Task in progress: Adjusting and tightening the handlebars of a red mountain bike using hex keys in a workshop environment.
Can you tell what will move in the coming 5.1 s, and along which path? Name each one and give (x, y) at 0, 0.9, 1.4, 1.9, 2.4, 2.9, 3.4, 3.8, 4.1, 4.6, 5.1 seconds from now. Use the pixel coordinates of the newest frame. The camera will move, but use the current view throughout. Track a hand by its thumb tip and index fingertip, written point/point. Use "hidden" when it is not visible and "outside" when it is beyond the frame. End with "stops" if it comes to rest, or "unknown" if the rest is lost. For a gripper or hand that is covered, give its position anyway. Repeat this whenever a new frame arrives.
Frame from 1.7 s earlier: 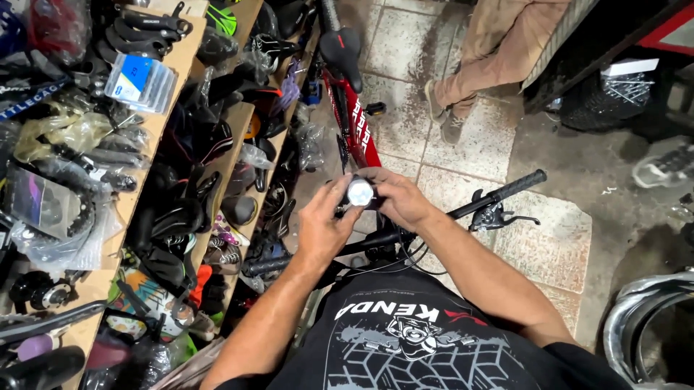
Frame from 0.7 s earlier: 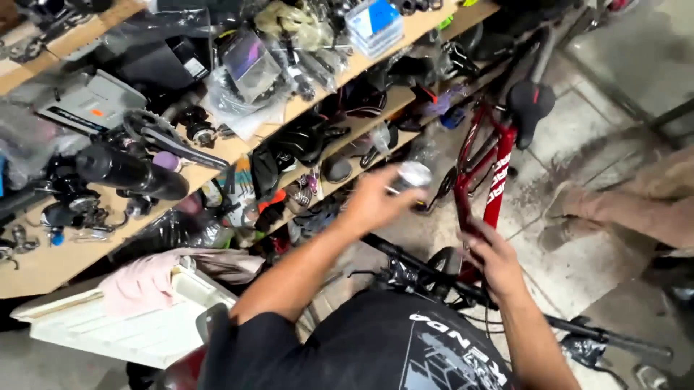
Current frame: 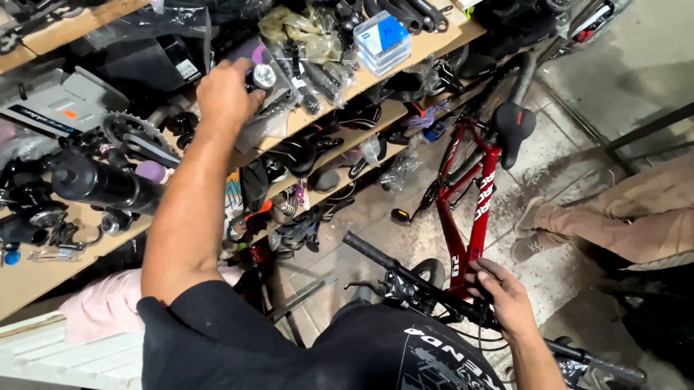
red mountain bike: (478, 222) (473, 223) (475, 221) (477, 220) (484, 236) (483, 232) (498, 229) (491, 225) (487, 225) (477, 216) (477, 217)
folding hex key set: hidden (215, 117) (225, 75) (278, 108) (333, 143) (393, 181) (434, 237) (460, 273) (451, 272) (441, 272) (444, 275)
left hand: (266, 95)/(248, 69) (247, 74)/(241, 75) (254, 76)/(245, 70) (285, 99)/(262, 67) (262, 91)/(256, 82) (421, 186)/(414, 176) (456, 298)/(454, 280) (455, 295)/(453, 277) (450, 294)/(452, 279) (446, 291)/(445, 276) (448, 291)/(443, 278)
right hand: (480, 277)/(476, 260) (477, 277)/(473, 264) (478, 281)/(474, 267) (479, 279)/(474, 266) (501, 283)/(498, 273) (487, 290)/(490, 282) (487, 273)/(497, 275) (486, 273)/(494, 273) (490, 279)/(487, 270) (481, 266)/(492, 275) (484, 268)/(497, 283)

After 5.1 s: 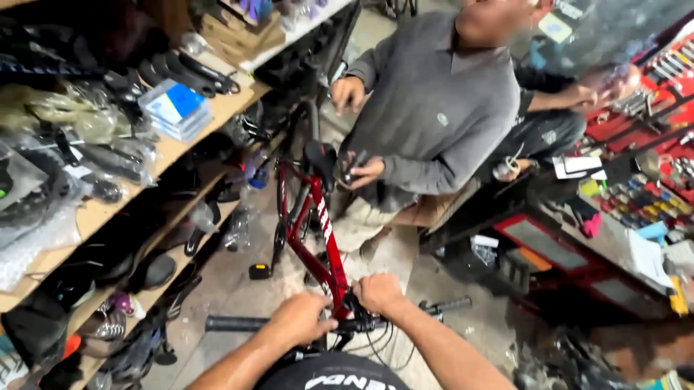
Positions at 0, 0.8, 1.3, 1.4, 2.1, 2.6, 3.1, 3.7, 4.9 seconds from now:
red mountain bike: (330, 247) (333, 250) (344, 253) (346, 253) (353, 249) (347, 243) (352, 248) (348, 247) (355, 249)
folding hex key set: (326, 313) (315, 321) (306, 362) (306, 371) (353, 376) (367, 353) (322, 301) (307, 271) (335, 276)
left hand: (336, 326)/(327, 317) (322, 293)/(329, 307) (327, 357)/(308, 371) (329, 358)/(310, 376) outside/(353, 381) (390, 360)/(367, 357) (348, 296)/(334, 300) (334, 271)/(319, 271) (345, 287)/(335, 280)
right hand: (352, 287)/(366, 294) (351, 288)/(358, 286) (351, 289)/(354, 289) (356, 290)/(354, 288) (354, 289)/(346, 285) (354, 292)/(352, 285) (361, 295)/(360, 291) stops

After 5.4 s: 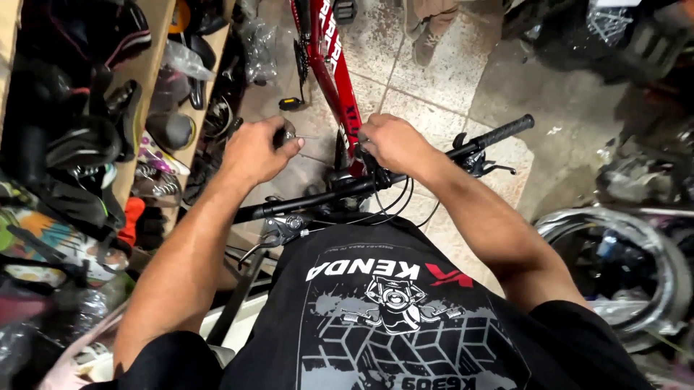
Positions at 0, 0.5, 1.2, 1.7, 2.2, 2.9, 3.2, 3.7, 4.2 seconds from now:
red mountain bike: (343, 92) (355, 102) (355, 84) (359, 95) (354, 93) (351, 89) (348, 93) (352, 97) (344, 109)
folding hex key set: (284, 135) (266, 135) (243, 145) (219, 158) (231, 152) (262, 180) (316, 189) (313, 189) (351, 286)
left hand: (298, 143)/(292, 135) (279, 142)/(275, 133) (262, 160)/(256, 147) (233, 153)/(226, 146) (253, 154)/(247, 142) (289, 195)/(272, 173) (333, 197)/(316, 185) (334, 188)/(312, 191) (370, 279)/(352, 281)
right hand: (367, 148)/(366, 141) (372, 147)/(376, 142) (382, 150)/(382, 142) (390, 146)/(384, 137) (374, 141)/(379, 136) (377, 143)/(380, 136) (376, 141)/(374, 131) (362, 162)/(355, 153) (336, 172)/(335, 167)

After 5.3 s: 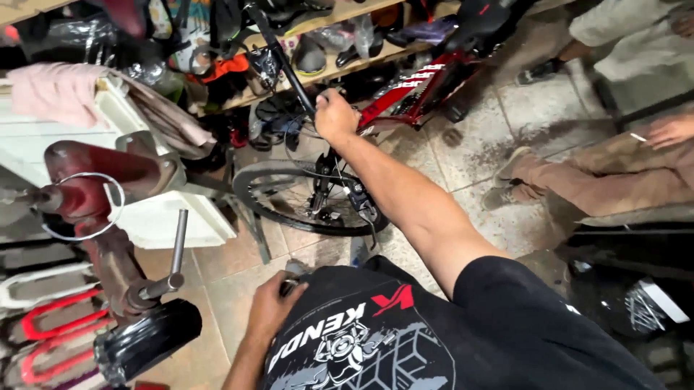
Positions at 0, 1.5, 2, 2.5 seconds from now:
red mountain bike: (380, 106) (326, 212) stops
folding hex key set: (288, 285) (279, 311) (272, 308) (262, 307)
left hand: (307, 286)/(300, 278) (295, 317)/(287, 307) (287, 315)/(274, 308) (277, 313)/(266, 304)
right hand: (321, 96)/(321, 103) (426, 257)/(428, 265) (404, 273)/(400, 280) (383, 280)/(379, 281)

